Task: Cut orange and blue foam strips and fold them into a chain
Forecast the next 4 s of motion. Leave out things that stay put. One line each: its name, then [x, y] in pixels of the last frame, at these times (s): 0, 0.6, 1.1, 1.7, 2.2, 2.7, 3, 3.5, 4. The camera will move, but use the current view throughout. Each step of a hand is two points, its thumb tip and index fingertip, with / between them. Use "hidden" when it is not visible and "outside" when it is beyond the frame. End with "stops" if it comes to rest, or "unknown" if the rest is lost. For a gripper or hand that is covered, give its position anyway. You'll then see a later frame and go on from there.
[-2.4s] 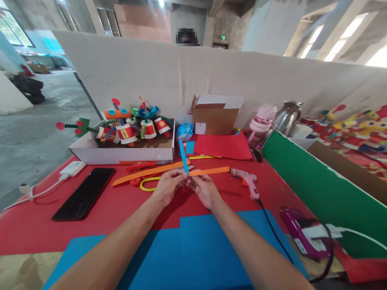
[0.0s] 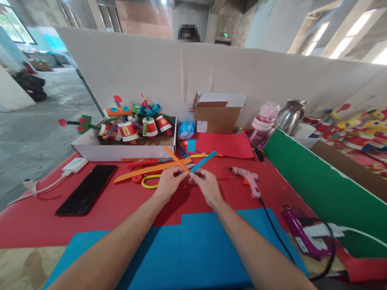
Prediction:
left hand: [190, 172]/[188, 177] [192, 173]/[188, 175] [194, 173]/[191, 174] [192, 173]/[190, 174] [190, 171]/[186, 173] [188, 169]/[183, 171] [191, 173]/[188, 174] [192, 173]/[189, 175] [187, 168]/[183, 171]
right hand: [190, 173]/[191, 174] [190, 172]/[191, 173] [191, 172]/[192, 174] [191, 172]/[192, 173] [195, 169]/[195, 173] [215, 159]/[214, 163] [190, 173]/[191, 174] [190, 173]/[192, 175] [202, 164]/[203, 168]

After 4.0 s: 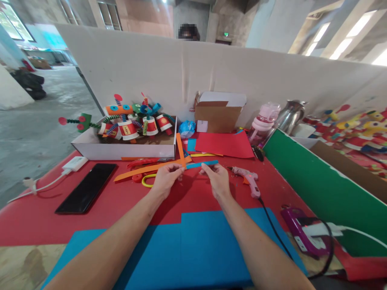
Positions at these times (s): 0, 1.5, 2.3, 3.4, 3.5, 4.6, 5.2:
orange and blue folded foam strips: [185, 166] [188, 171] [191, 170] [195, 168] [192, 169] stops
left hand: [188, 167]/[183, 170] [193, 174]/[189, 174] [192, 173]/[189, 172] [187, 165]/[185, 166] [194, 172]/[191, 172] [193, 173]/[189, 174] [193, 173]/[191, 175]
right hand: [202, 163]/[203, 167] [190, 171]/[188, 171] [190, 172]/[190, 171] [195, 169]/[196, 170] [192, 170]/[193, 172] [190, 171]/[190, 174] [192, 171]/[194, 172]

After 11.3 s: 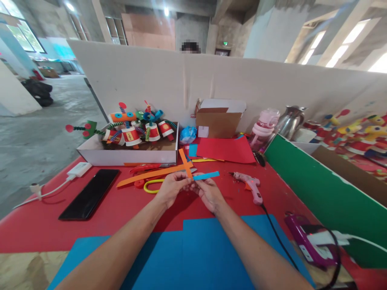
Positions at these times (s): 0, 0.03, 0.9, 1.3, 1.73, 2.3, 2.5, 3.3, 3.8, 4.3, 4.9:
orange and blue folded foam strips: [192, 178] [192, 178] [190, 176] [195, 173] [192, 175] [192, 176] [192, 176] [192, 176] [194, 176] [200, 172] [194, 175]
left hand: [195, 179]/[191, 180] [195, 179]/[191, 180] [194, 178]/[192, 179] [194, 180]/[193, 174] [193, 177]/[189, 177] [192, 177]/[190, 178] [192, 177]/[189, 178] [192, 177]/[188, 178] [193, 176]/[189, 179] [177, 162]/[178, 166] [195, 175]/[191, 176]
right hand: [194, 178]/[195, 177] [194, 178]/[195, 177] [192, 177]/[191, 175] [196, 174]/[196, 172] [192, 178]/[191, 175] [191, 178]/[191, 179] [192, 177]/[192, 179] [191, 179]/[193, 179] [193, 177]/[194, 180] [199, 171]/[201, 176] [193, 176]/[195, 179]

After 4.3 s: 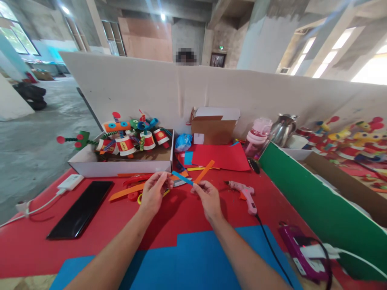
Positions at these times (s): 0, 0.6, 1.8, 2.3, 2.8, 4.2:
orange and blue folded foam strips: [194, 184] [188, 187] stops
left hand: [170, 175]/[171, 178] [188, 189]/[185, 189] [187, 189]/[184, 191] [186, 190]/[184, 191] [186, 188]/[184, 191] [189, 190]/[186, 193]
right hand: [193, 184]/[195, 187] [187, 189]/[189, 191] [185, 192]/[186, 192] [186, 192]/[187, 192] [186, 192]/[186, 193] [188, 189]/[187, 191]

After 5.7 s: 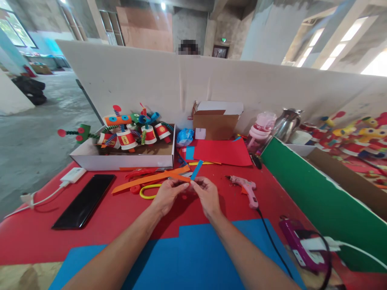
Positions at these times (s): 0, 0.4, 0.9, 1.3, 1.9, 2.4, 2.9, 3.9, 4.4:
left hand: [191, 184]/[191, 183] [190, 182]/[187, 185] [186, 181]/[184, 186] [190, 183]/[187, 184] [178, 172]/[175, 175] [188, 180]/[183, 185] [190, 182]/[188, 184] [186, 179]/[182, 181] [190, 183]/[186, 184]
right hand: [191, 181]/[191, 181] [187, 185]/[190, 185] [187, 184]/[190, 187] [187, 186]/[189, 185] [192, 180]/[195, 181] [185, 186]/[186, 186] [188, 183]/[191, 183] [203, 173]/[203, 178] [191, 182]/[191, 183]

